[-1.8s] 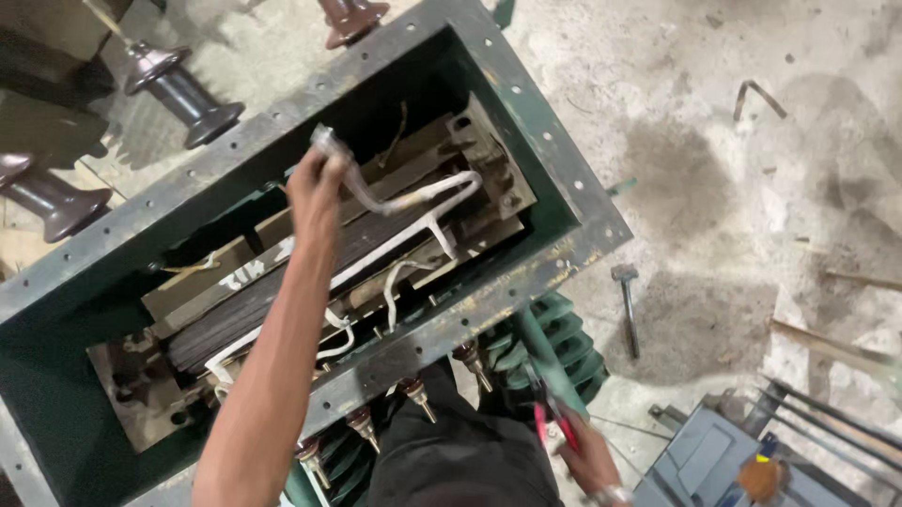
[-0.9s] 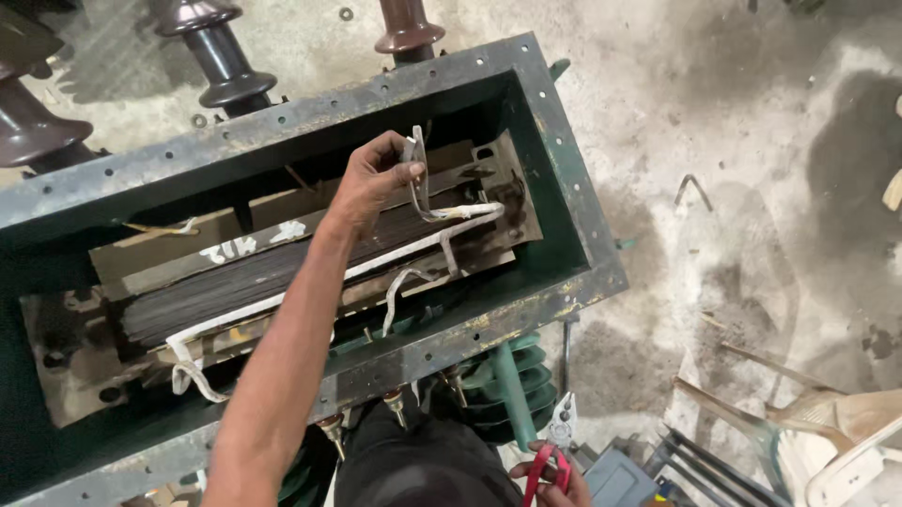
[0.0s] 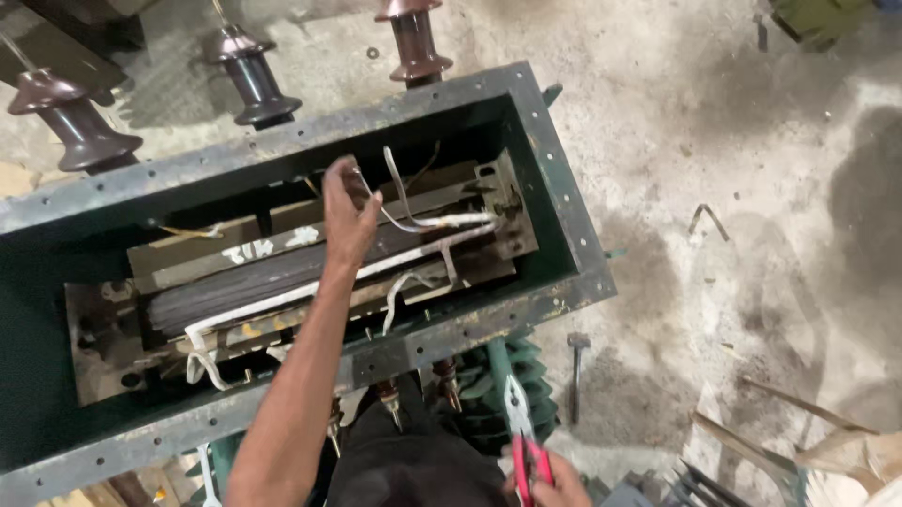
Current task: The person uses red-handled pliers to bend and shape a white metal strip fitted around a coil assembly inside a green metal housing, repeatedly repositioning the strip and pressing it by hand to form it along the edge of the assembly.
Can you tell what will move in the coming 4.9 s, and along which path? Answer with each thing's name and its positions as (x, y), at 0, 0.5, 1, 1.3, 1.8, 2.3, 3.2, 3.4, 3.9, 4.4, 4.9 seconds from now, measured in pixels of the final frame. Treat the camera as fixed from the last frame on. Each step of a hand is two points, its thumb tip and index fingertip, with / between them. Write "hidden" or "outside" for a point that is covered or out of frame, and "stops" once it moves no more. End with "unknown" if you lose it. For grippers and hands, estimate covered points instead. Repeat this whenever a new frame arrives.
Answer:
red-handled pliers: (524, 439) (454, 318) (440, 269) (451, 255) (459, 253) (460, 240) (459, 217) (455, 212) (462, 208) stops
left hand: (372, 184)/(354, 155) (377, 212)/(388, 161) (400, 285)/(409, 276) (420, 250)/(455, 253) (440, 247)/(465, 245) (439, 227)/(459, 243) (462, 216)/(480, 224) (478, 209)/(481, 199) (483, 193)/(516, 173) (466, 175)/(514, 168) (459, 174)/(492, 188)
right hand: (527, 481)/(507, 444) (468, 348)/(431, 326) (459, 290)/(425, 279) (473, 267)/(440, 265) (484, 262)/(454, 268) (486, 238)/(460, 251) (501, 253)/(509, 214) (497, 233)/(512, 215) (521, 229)/(539, 206) (529, 218)/(545, 204) (537, 218)/(547, 208)

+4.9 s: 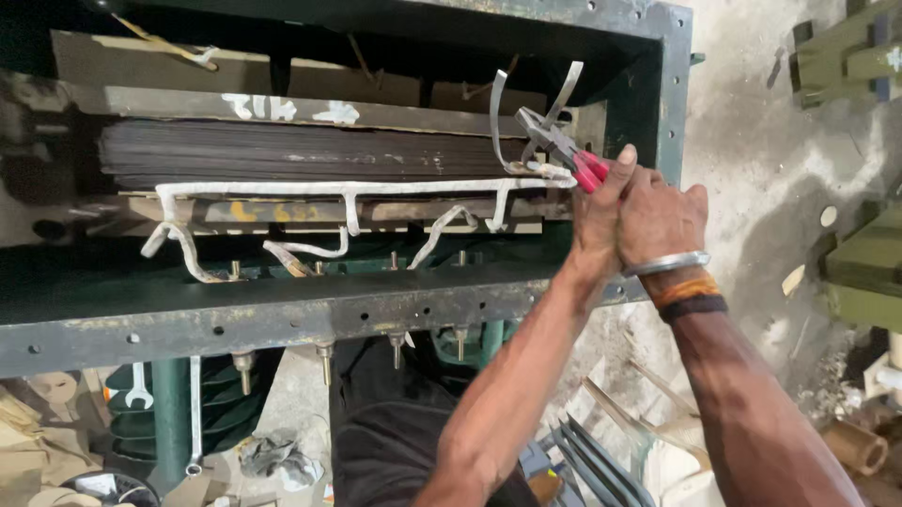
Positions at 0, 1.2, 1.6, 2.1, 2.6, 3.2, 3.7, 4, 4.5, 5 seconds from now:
red-handled pliers: (571, 155) (569, 229) (548, 197) (525, 202) (519, 212) (523, 208) (550, 197) (563, 190) (622, 250) (578, 186)
white-wrapped metal strip with bare ends: (507, 163) (506, 162) (501, 161) (502, 160) (500, 160) (502, 151) (502, 151) (505, 152) (552, 173) (546, 154)
left hand: (640, 128)/(655, 158) (506, 101)/(504, 86) (517, 108)/(499, 93) (491, 124)/(473, 123) (522, 121)/(504, 119) (425, 245)/(419, 231) (388, 213)/(380, 186) (490, 79)/(484, 83) (569, 137)/(544, 132) (558, 124)/(549, 120)
right hand: (631, 196)/(641, 189) (576, 293)/(624, 240) (579, 241)/(598, 219) (538, 259)/(565, 230) (545, 259)/(558, 244) (539, 267)/(559, 244) (574, 250)/(610, 182) (591, 248)/(617, 170) (640, 319)/(670, 241) (600, 252)/(641, 171)

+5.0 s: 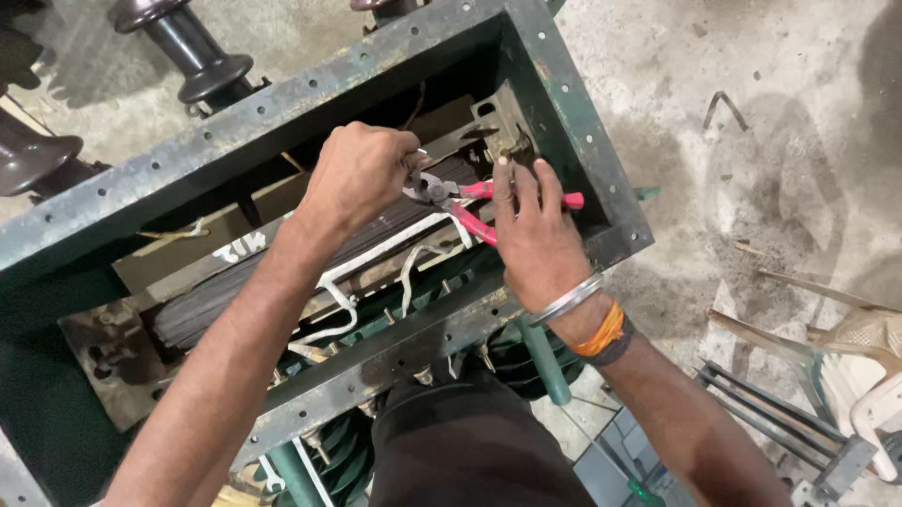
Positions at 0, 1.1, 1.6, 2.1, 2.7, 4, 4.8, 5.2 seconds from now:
red-handled pliers: (462, 201) (493, 209) (432, 184) (428, 191) (412, 185) (429, 175) (491, 194) (463, 282)
white-wrapped metal strip with bare ends: (419, 190) (404, 160) (404, 160) (404, 160) (404, 160) (404, 160) (415, 191) (420, 201)
left hand: (419, 157)/(414, 156) (476, 211)/(480, 187) (497, 225)/(511, 195) (511, 205)/(511, 187) (477, 209)/(479, 167) (518, 176)/(513, 173) (416, 141)/(406, 134) (380, 153)/(376, 157)
right hand: (524, 244)/(507, 161) (515, 235)/(528, 206) (510, 243)/(531, 220) (527, 226)/(539, 206) (513, 238)/(506, 184) (536, 219)/(546, 185) (573, 230)/(553, 167) (485, 331)/(466, 318)

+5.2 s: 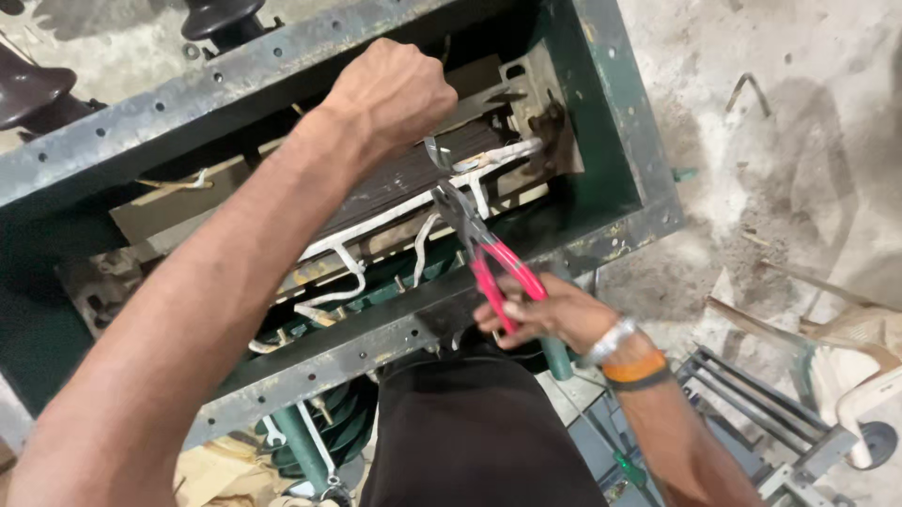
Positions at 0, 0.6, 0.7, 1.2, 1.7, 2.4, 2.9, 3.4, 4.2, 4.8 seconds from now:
red-handled pliers: (485, 252) (486, 240) (480, 238) (453, 258) (466, 240) (462, 243) (460, 232) (451, 231) (456, 234) (474, 219)
white-wrapped metal strip with bare ends: (445, 163) (449, 182) (446, 180) (423, 193) (437, 171) (419, 170) (430, 174) (431, 178) (426, 172) (417, 179)
left hand: (407, 107)/(403, 111) (401, 157)/(385, 170) (408, 149)/(395, 159) (376, 204)/(369, 216) (411, 164)/(408, 172) (407, 129)/(405, 88) (369, 135)/(350, 127) (367, 162)/(345, 164) (392, 186)/(385, 175) (402, 204)/(400, 182)
right hand: (507, 304)/(484, 289) (517, 275)/(484, 291) (518, 280)/(487, 286) (479, 321)/(457, 308) (493, 303)/(468, 297) (486, 296)/(461, 292) (482, 283)/(442, 282) (475, 302)/(451, 289) (489, 292)/(448, 277) (509, 261)/(476, 262)

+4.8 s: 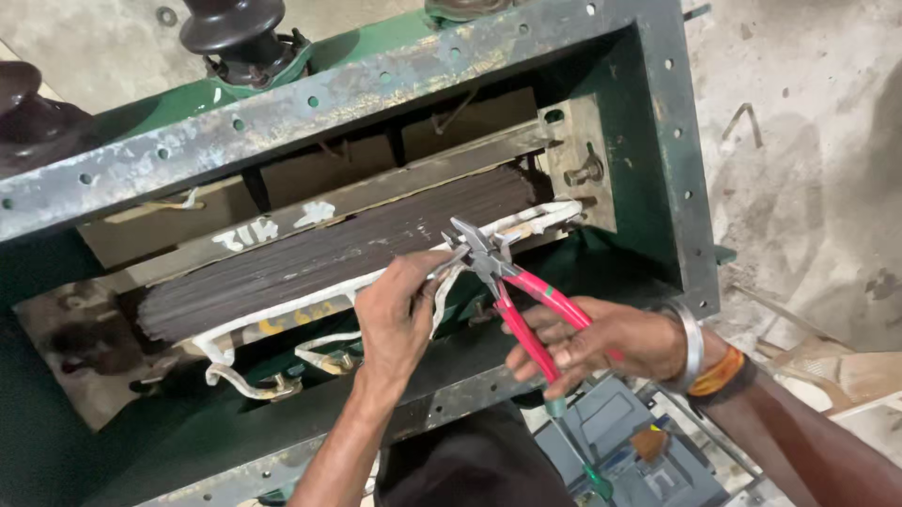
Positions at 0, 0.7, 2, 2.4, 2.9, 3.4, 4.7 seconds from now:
red-handled pliers: (516, 292) (526, 284) (551, 308) (559, 325) (551, 338) (547, 334) (505, 322)
left hand: (442, 272)/(445, 253) (445, 281)/(449, 256) (568, 327)/(615, 302) (537, 337)/(582, 343) (569, 340)/(574, 370) (568, 339)/(571, 360) (416, 234)/(411, 263)
right hand: (559, 352)/(512, 332) (576, 359)/(546, 356) (588, 360)/(588, 375) (625, 398)/(596, 363) (588, 414)/(565, 354) (569, 399)/(562, 350) (528, 398)/(498, 385)

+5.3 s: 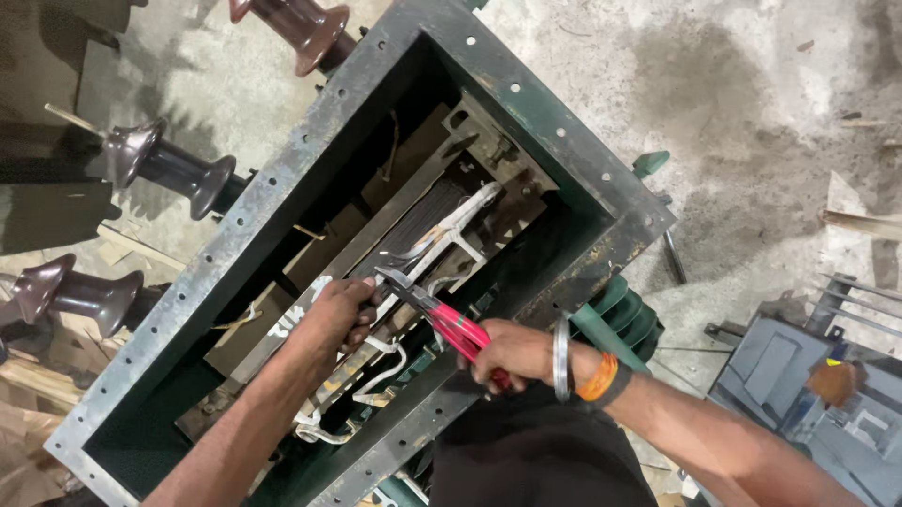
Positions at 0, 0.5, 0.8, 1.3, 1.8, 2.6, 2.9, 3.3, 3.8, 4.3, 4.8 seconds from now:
red-handled pliers: (441, 315) (442, 326) (441, 324) (417, 326) (426, 326) (418, 318) (421, 324) (419, 324) (691, 354) (565, 365) (454, 304)
white-wrapped metal strip with bare ends: (402, 262) (405, 267) (403, 269) (399, 252) (399, 258) (398, 250) (400, 261) (406, 250) stops
left hand: (369, 285)/(373, 306) (381, 293)/(388, 315) (378, 295)/(388, 318) (368, 283)/(362, 297) (377, 283)/(386, 302) (364, 270)/(358, 295) (354, 282)/(374, 309) (365, 262)/(368, 291) (631, 345)/(607, 317) (393, 306)/(384, 286) (392, 282)/(396, 253)
right hand: (476, 375)/(465, 368) (488, 403)/(468, 381) (475, 395)/(468, 381) (437, 399)/(431, 382) (456, 404)/(451, 386) (438, 387)/(431, 373) (448, 391)/(437, 374) (446, 391)/(418, 365) (668, 418)/(652, 370) (568, 408)/(556, 386) (467, 353)/(461, 332)

